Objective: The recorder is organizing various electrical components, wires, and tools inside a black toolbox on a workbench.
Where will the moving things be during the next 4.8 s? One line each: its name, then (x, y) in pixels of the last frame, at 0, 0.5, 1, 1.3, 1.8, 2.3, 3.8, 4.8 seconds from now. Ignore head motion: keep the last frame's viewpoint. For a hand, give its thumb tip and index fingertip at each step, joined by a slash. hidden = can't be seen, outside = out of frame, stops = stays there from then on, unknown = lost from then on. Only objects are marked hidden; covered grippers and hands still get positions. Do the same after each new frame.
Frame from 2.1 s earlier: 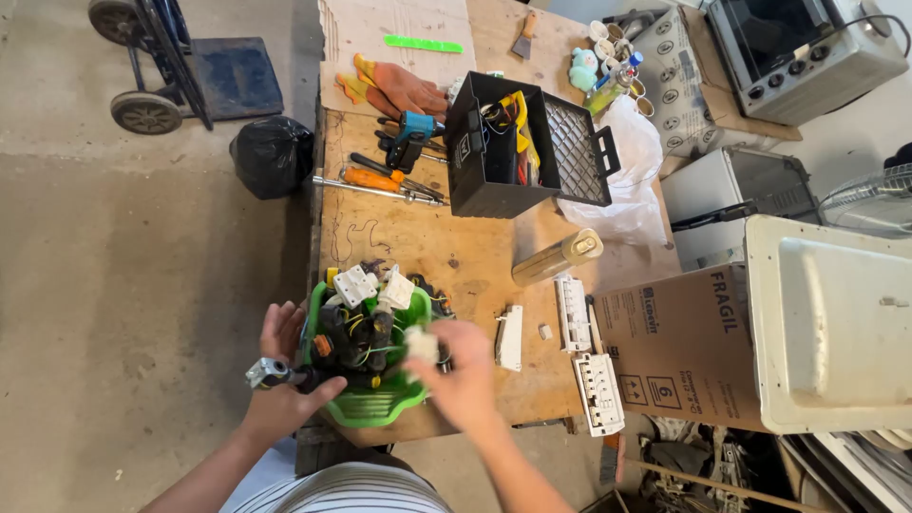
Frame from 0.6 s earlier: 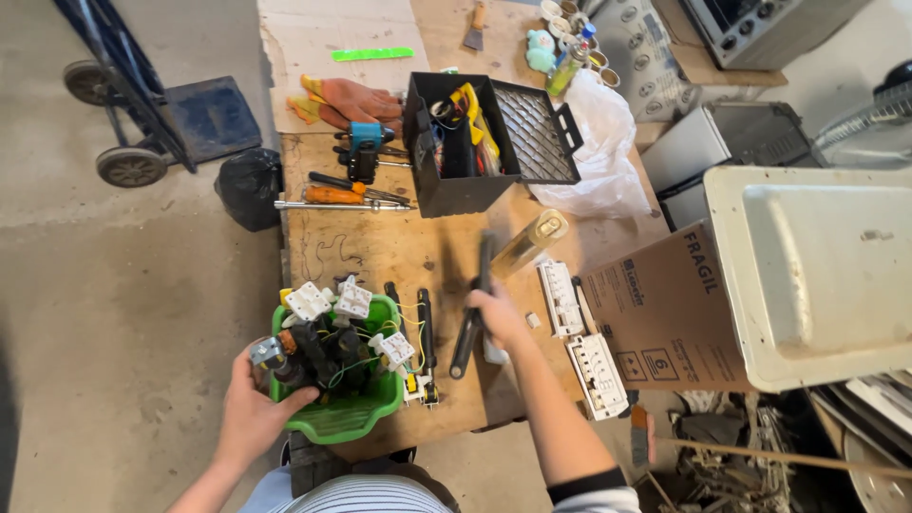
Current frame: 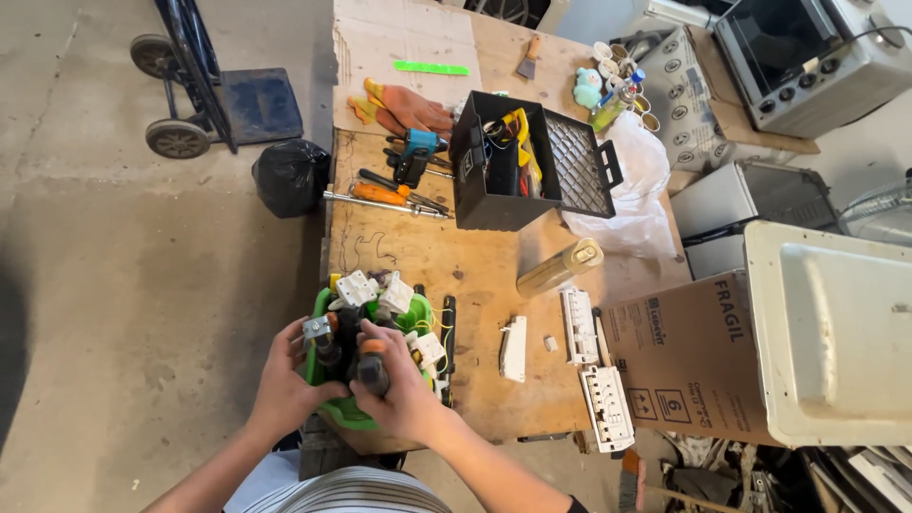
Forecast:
green plastic basket of parts: (368, 359) (354, 367) (354, 367) (354, 367) (351, 358) (344, 358) (374, 357) (374, 357)
black damper strut with orange tip: (372, 370) (334, 360) stops
black damper strut: (465, 315) (418, 353) (395, 362) (380, 366) (380, 366) (380, 366) hidden hidden
black damper strut with white mount: (470, 320) (470, 320) (470, 320) (470, 320) (470, 320) (470, 320) (615, 409) (557, 419)
black damper strut with yellow bushing: (447, 339) (447, 339) (447, 339) (447, 339) (447, 339) (447, 339) (653, 314) (561, 357)
left hand: (348, 391)/(307, 321) (339, 393)/(278, 316) (343, 383)/(360, 345) (328, 387)/(346, 316) (327, 393)/(295, 343) (303, 382)/(295, 348) (452, 431)/(457, 405) (447, 418)/(442, 361)
right hand: (362, 381)/(370, 326) (390, 373)/(406, 342) (392, 369)/(403, 334) (387, 388)/(397, 355) (399, 358)/(399, 325) (410, 347)/(462, 307) (612, 291)/(606, 295) (518, 341)/(523, 328)

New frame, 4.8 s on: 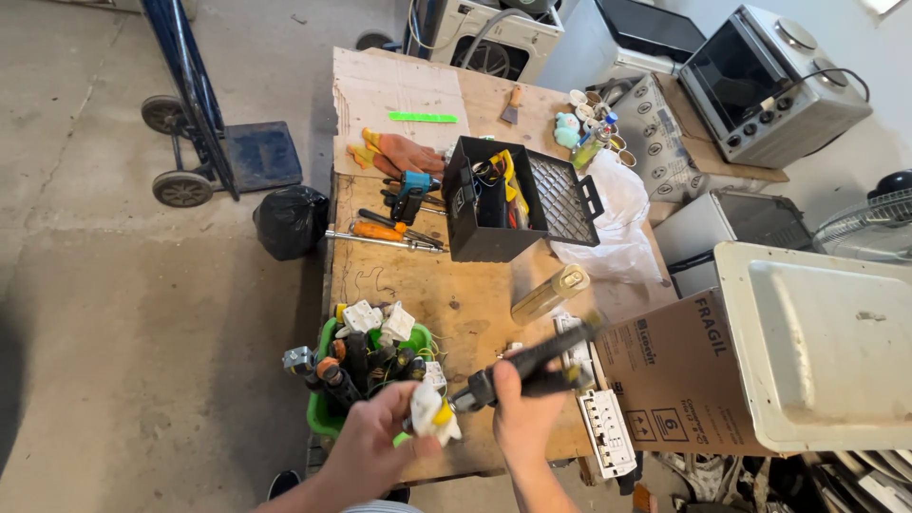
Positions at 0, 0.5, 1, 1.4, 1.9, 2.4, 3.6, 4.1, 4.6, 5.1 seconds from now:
black damper strut with white mount: (506, 370) (490, 373) (382, 380) (339, 406) (334, 431) (327, 435) (333, 424) (326, 421) (330, 419) (424, 359)
black damper strut with yellow bushing: (542, 383) (516, 401) (479, 384) (442, 385) (415, 382) (367, 402) stops
bent metal bracket: hidden hidden hidden hidden hidden hidden hidden (506, 352) (473, 383) (454, 490)
left hand: (438, 441)/(434, 392) (420, 419)/(414, 384) (304, 457)/(309, 397) (256, 460)/(264, 387) (270, 430)/(270, 399) (273, 438)/(263, 407) (289, 449)/(284, 404) (268, 430)/(240, 389) (260, 469)/(223, 419) (432, 363)/(439, 327)
right hand: (501, 368)/(507, 360) (471, 375)/(487, 361) (486, 363)/(475, 355) (439, 381)/(447, 360) (412, 387)/(424, 362) (433, 411)/(444, 381) (405, 388)/(426, 360) (469, 366)/(480, 370) (453, 394)/(451, 372) (412, 465)/(425, 460)

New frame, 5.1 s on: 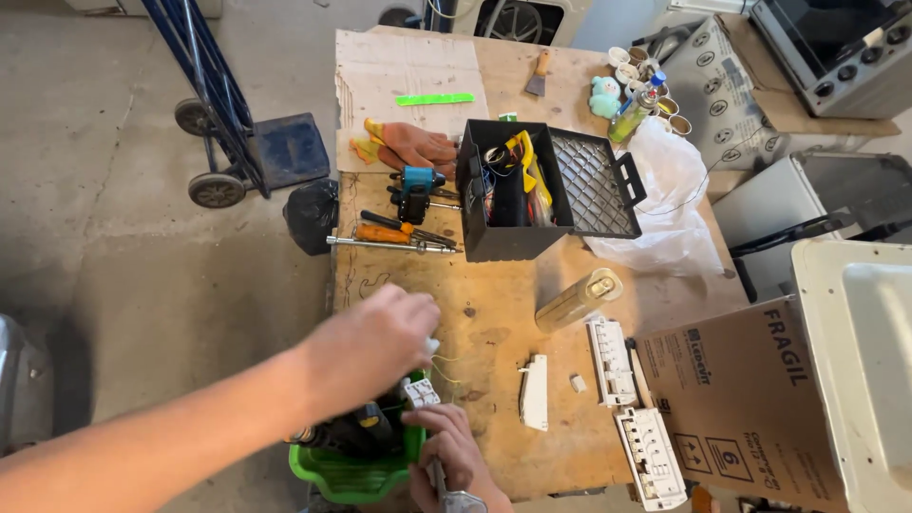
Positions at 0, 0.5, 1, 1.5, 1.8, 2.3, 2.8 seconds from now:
green plastic basket of parts: (356, 442) (356, 442) (356, 442) (356, 442) (360, 433) (347, 414) hidden
black damper strut with white mount: (416, 359) (411, 345) (400, 343) stops
bent metal bracket: (453, 494) (505, 468) (411, 423) (389, 414) (384, 446) stops
left hand: (424, 363)/(430, 325) (432, 334)/(428, 310) (423, 307)/(427, 276) (255, 421)/(268, 406) (322, 469)/(333, 441) unknown
right hand: (413, 467)/(425, 461) (457, 455)/(464, 444) (391, 452)/(402, 432) (396, 439)/(403, 423) (395, 475)/(404, 462) (401, 453)/(411, 424) outside/(536, 501)

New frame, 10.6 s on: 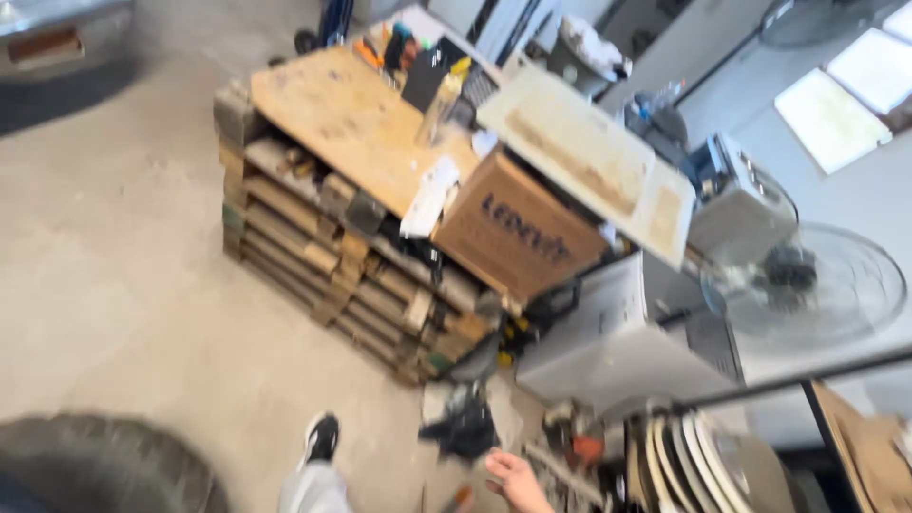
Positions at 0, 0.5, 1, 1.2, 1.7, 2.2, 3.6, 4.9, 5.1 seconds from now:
black toolbox with hinged lid: (435, 78) (435, 78) (435, 78) (435, 78) (410, 61) (426, 79) (201, 47) (187, 41) (192, 46)
yellow and black clamp meter: hidden (444, 58) (444, 58) (444, 58) (444, 58) (444, 58) (444, 58) (191, 112) (188, 105)
right hand: (490, 461)/(488, 454) (466, 350)/(464, 349) (388, 235)/(383, 238) (374, 122)/(366, 128) (407, 68)/(399, 75) (412, 88)/(412, 94) (253, 92)/(246, 77) (176, 76)/(212, 49) (177, 75)/(213, 50)

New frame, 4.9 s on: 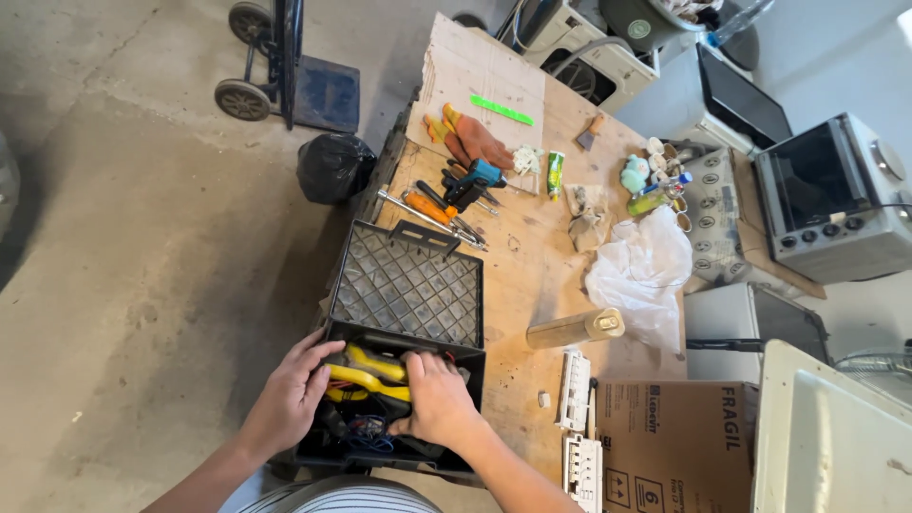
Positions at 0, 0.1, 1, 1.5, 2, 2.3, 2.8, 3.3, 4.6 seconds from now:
black toolbox with hinged lid: (396, 392) (398, 385) (397, 361) (416, 362) (419, 351) (420, 342) (416, 345) (420, 354) (459, 334)
yellow and black clamp meter: (382, 388) (378, 383) (558, 322) (512, 373) (500, 383) (518, 354) stops
left hand: (326, 368)/(336, 339) (328, 366)/(339, 345) (328, 358)/(311, 317) (344, 352)/(329, 312) (339, 331)/(339, 305) (345, 328)/(342, 306) (350, 332)/(354, 313) (328, 338)/(346, 333) (437, 328)/(432, 325)
right hand: (394, 432)/(407, 355) (395, 428)/(407, 352) (547, 348)/(565, 297) (519, 374)/(512, 359) (496, 385)/(500, 380) (504, 360)/(521, 341) (379, 386)/(368, 327) (387, 398)/(370, 342) (480, 377)/(493, 338)

